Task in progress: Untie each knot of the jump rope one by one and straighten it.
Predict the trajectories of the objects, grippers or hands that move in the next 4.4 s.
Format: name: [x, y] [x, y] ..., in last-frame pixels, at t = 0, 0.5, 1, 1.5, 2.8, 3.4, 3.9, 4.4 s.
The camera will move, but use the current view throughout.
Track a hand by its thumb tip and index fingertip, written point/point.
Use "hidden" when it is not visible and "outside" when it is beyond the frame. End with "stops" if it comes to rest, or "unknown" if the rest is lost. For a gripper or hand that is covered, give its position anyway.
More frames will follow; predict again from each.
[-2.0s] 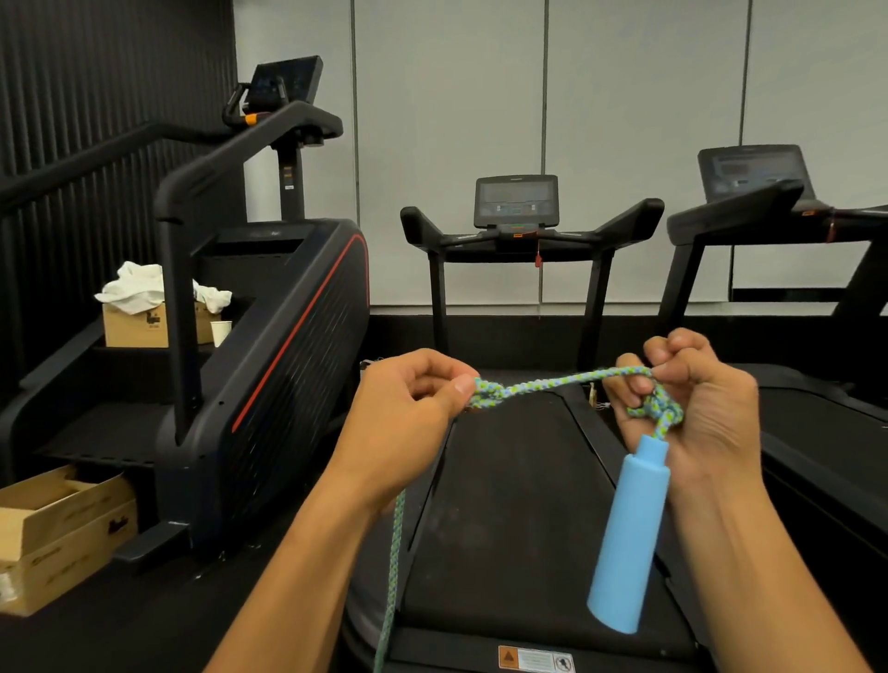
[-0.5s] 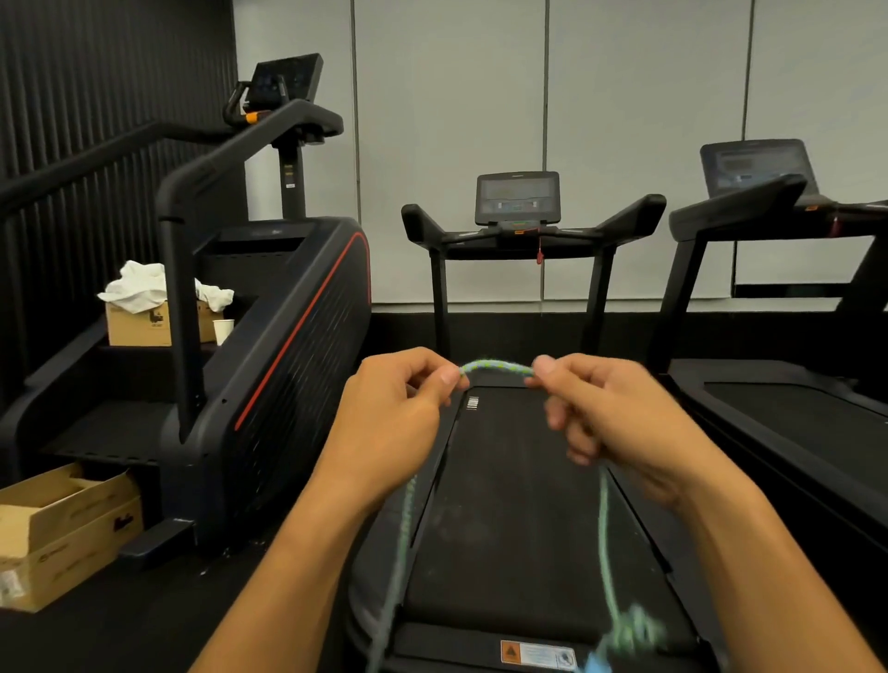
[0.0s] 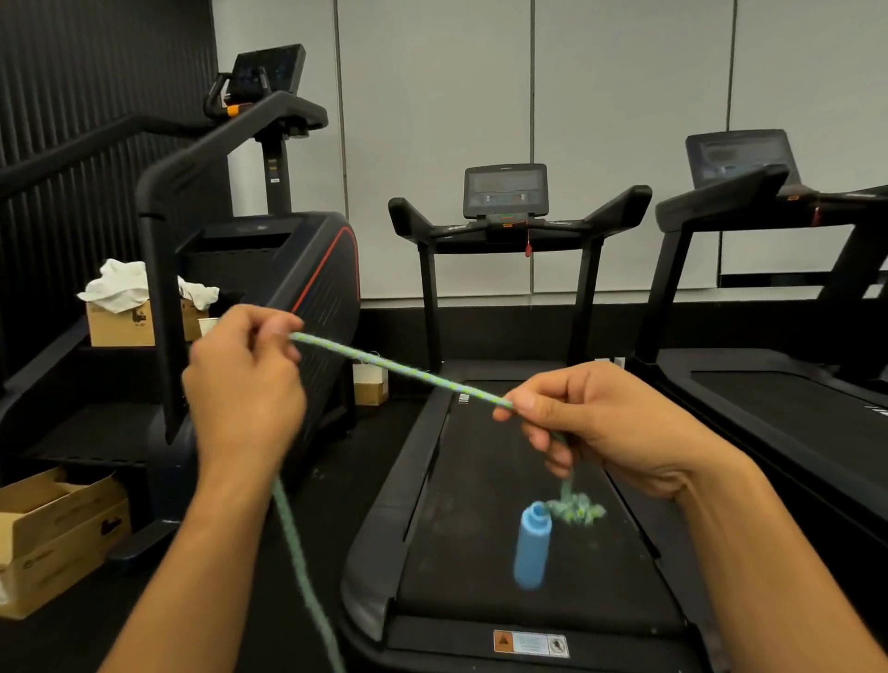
green jump rope with blue handles: [405, 369] [503, 490] [502, 380] [491, 393] [489, 415] [466, 399] [474, 412] [488, 418]
left hand: [277, 317]/[303, 327] [469, 380]/[488, 378] [384, 336]/[406, 353] [477, 370]/[496, 327] [481, 359]/[475, 337] [453, 358]/[460, 324] [461, 350]/[475, 335] [466, 352]/[483, 332]
right hand: [510, 402]/[493, 422] [480, 375]/[485, 377] [519, 405]/[468, 359] [489, 373]/[480, 331] [487, 357]/[471, 338] [475, 372]/[469, 343] [468, 375]/[470, 354] [489, 377]/[482, 362]

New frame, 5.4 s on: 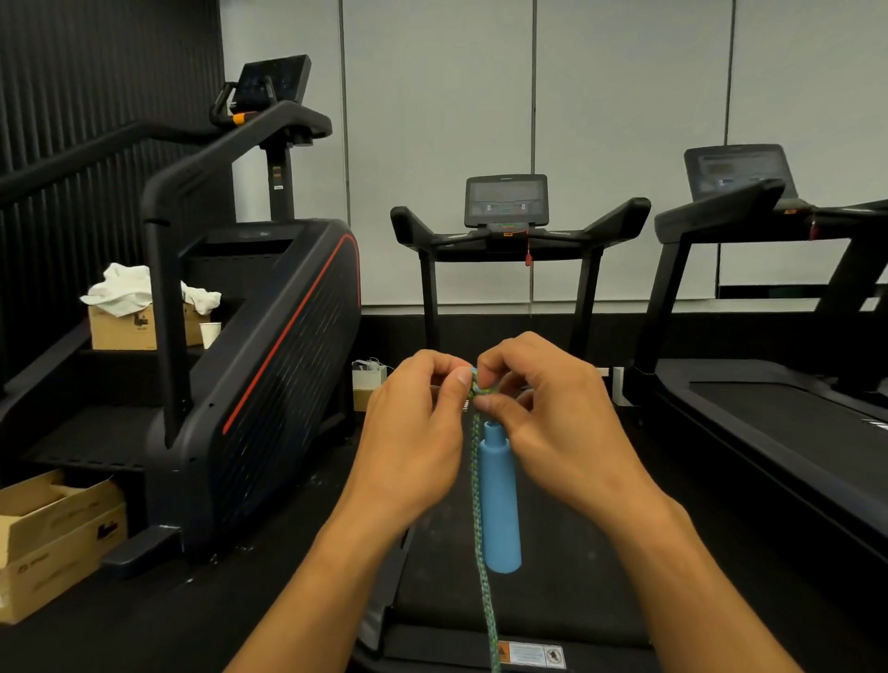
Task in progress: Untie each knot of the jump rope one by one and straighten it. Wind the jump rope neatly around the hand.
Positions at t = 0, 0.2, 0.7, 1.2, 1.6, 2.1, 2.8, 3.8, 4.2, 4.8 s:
green jump rope with blue handles: [480, 430] [479, 435] [466, 432] [469, 439] [467, 426] [452, 413] [507, 416] [472, 382] [476, 388] [497, 450]
left hand: [465, 366]/[477, 371] [462, 367]/[477, 377] [457, 357]/[462, 364] [460, 362]/[467, 369] [442, 357]/[457, 366] [430, 351]/[439, 349] [492, 426]/[483, 411] [391, 327]/[392, 363] [457, 368]/[457, 376] [427, 354]/[417, 392]
right hand: [479, 397]/[477, 386] [479, 403]/[469, 396] [469, 389]/[464, 371] [473, 394]/[479, 398] [478, 388]/[479, 395] [478, 358]/[467, 363] [523, 360]/[511, 341] [509, 436]/[523, 453] [454, 417]/[444, 416] [556, 358]/[555, 354]

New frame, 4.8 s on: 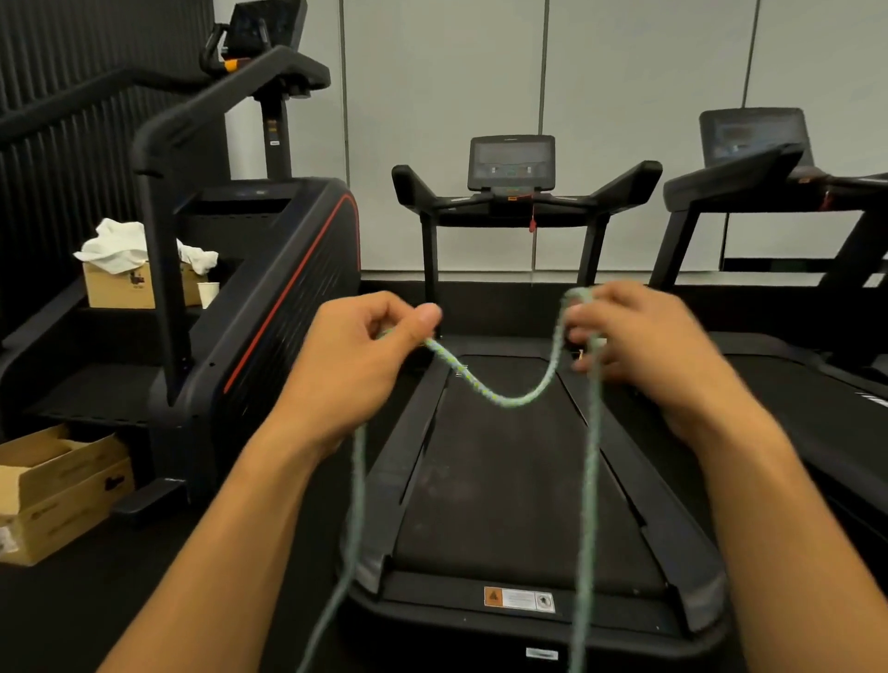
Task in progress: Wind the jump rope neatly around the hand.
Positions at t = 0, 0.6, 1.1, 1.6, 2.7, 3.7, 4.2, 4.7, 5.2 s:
green jump rope with blue handles: [502, 401] [511, 299] [471, 315] [494, 456] [533, 328] [537, 338] [429, 372] [517, 349] [509, 393]
left hand: [434, 302]/[424, 341] [442, 323]/[438, 358] [443, 294]/[434, 343] [467, 326]/[459, 354] [391, 315]/[390, 354] [387, 311]/[398, 357] [430, 330]/[433, 364] [479, 409]/[467, 422] [504, 532]/[605, 456]
right hand: [565, 311]/[564, 308] [582, 289]/[567, 301] [502, 291]/[484, 319] [454, 354]/[439, 368] [704, 312]/[687, 309] [713, 313]/[678, 318] [444, 363]/[434, 383] [597, 281]/[574, 306] [552, 268]/[530, 294]

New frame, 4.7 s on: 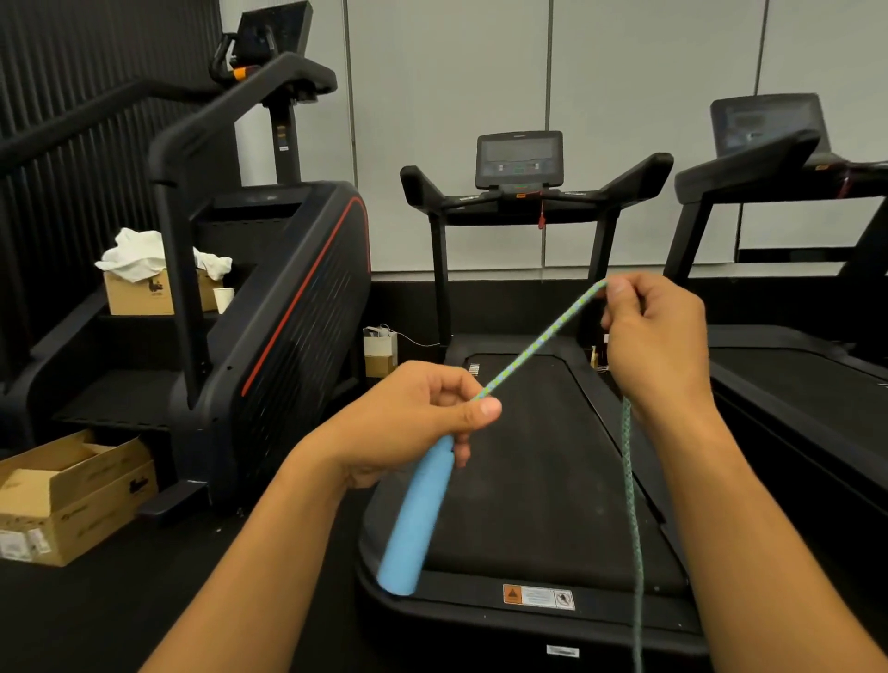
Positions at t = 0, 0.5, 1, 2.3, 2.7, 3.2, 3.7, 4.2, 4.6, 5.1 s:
green jump rope with blue handles: [534, 347] [528, 390] [548, 420] [480, 353] [510, 329] [478, 266] [448, 324] [485, 376] [525, 399] [436, 316]
left hand: [499, 407]/[487, 420] [528, 527]/[626, 451] [572, 588]/[707, 554] [539, 382]/[643, 313] [622, 346]/[699, 300] [555, 241]/[611, 47] [486, 351]/[577, 253] [568, 399]/[644, 321] [597, 436]/[729, 368] [484, 323]/[533, 179]
right hand: [613, 277]/[591, 303] [568, 266]/[546, 292] [589, 256]/[565, 277] [521, 279]/[562, 301] [502, 179]/[557, 209] unknown

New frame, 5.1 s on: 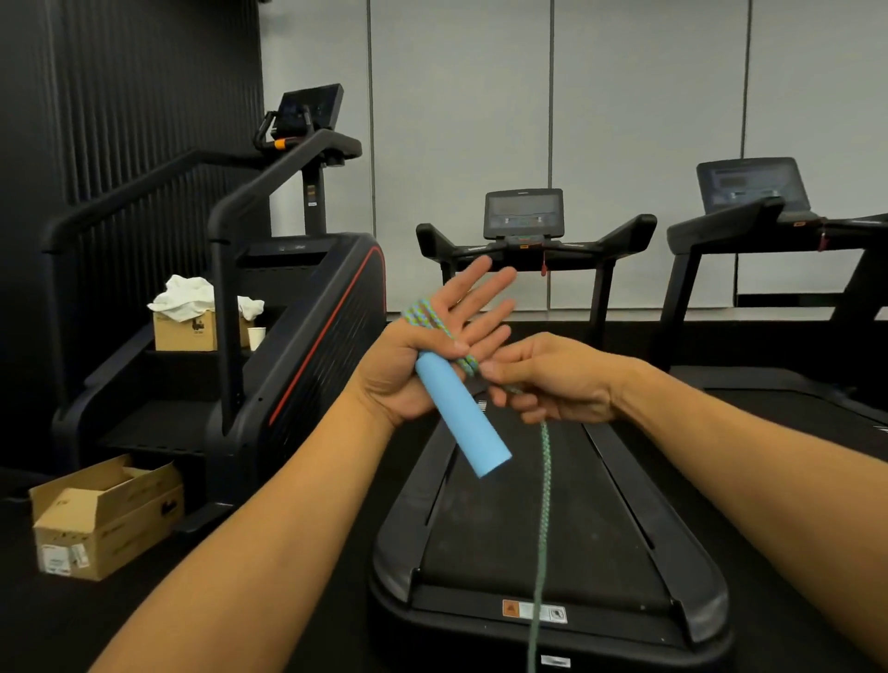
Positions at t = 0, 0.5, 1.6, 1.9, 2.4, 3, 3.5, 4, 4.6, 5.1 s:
green jump rope with blue handles: [444, 358] [467, 389] [455, 323] [440, 340] [477, 375] [504, 386] [499, 375] [500, 387] [485, 400] [467, 366]
left hand: [472, 363]/[504, 275] [487, 429]/[542, 403] [474, 324]/[509, 262] [457, 357]/[512, 307] [526, 367]/[561, 353] [534, 357]/[570, 351] [528, 406]/[555, 331] [531, 365]/[561, 344] [517, 427]/[579, 355] [503, 367]/[541, 294]
right hand: [477, 377]/[477, 394] [484, 356]/[501, 373] [483, 337]/[473, 354] [494, 352]/[490, 368] [482, 310]/[493, 317] [494, 340]/[500, 334] [485, 328]/[491, 322] [487, 333]/[493, 328] [478, 341]/[473, 348] [502, 318]/[476, 327]

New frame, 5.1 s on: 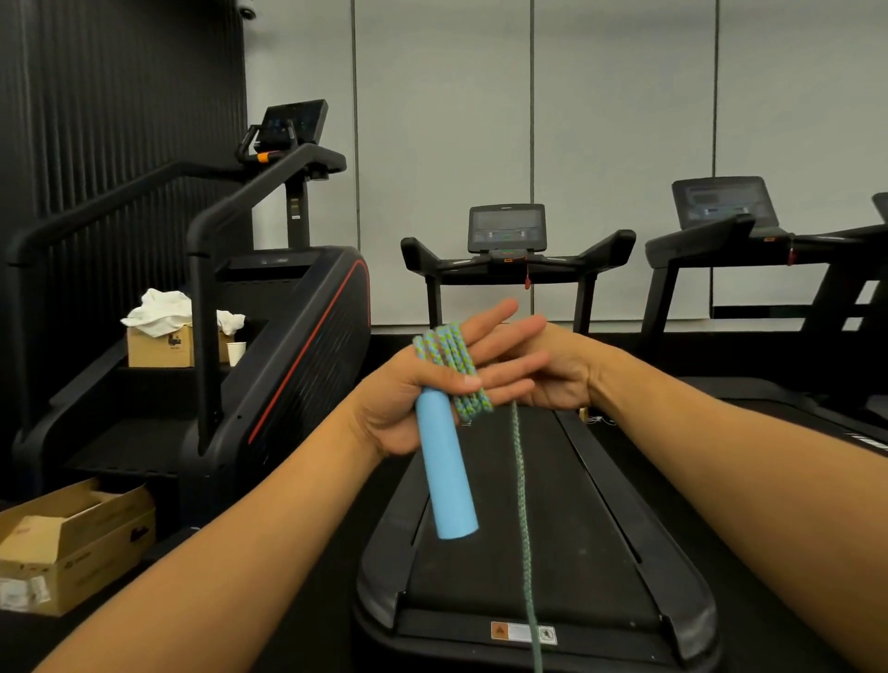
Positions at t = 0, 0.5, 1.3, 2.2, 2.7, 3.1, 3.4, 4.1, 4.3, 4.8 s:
green jump rope with blue handles: [452, 386] [408, 364] [437, 377] [439, 392] [443, 353] [427, 334] [434, 362] [448, 349] [433, 329] [436, 344]
left hand: [490, 387]/[527, 312] [428, 379]/[466, 317] [471, 352]/[515, 315] [478, 375]/[510, 376] [469, 321]/[510, 303] [440, 321]/[468, 288] [450, 359]/[488, 330] [479, 341]/[519, 297] [460, 319]/[491, 274] [469, 332]/[481, 300]
right hand: [488, 335]/[461, 345] [471, 389]/[452, 401] [472, 361]/[457, 371] [446, 341]/[477, 352] [463, 308]/[452, 314] [464, 358]/[449, 360] [477, 357]/[475, 367] [478, 311]/[463, 313] [466, 338]/[466, 347] [481, 388]/[460, 388]

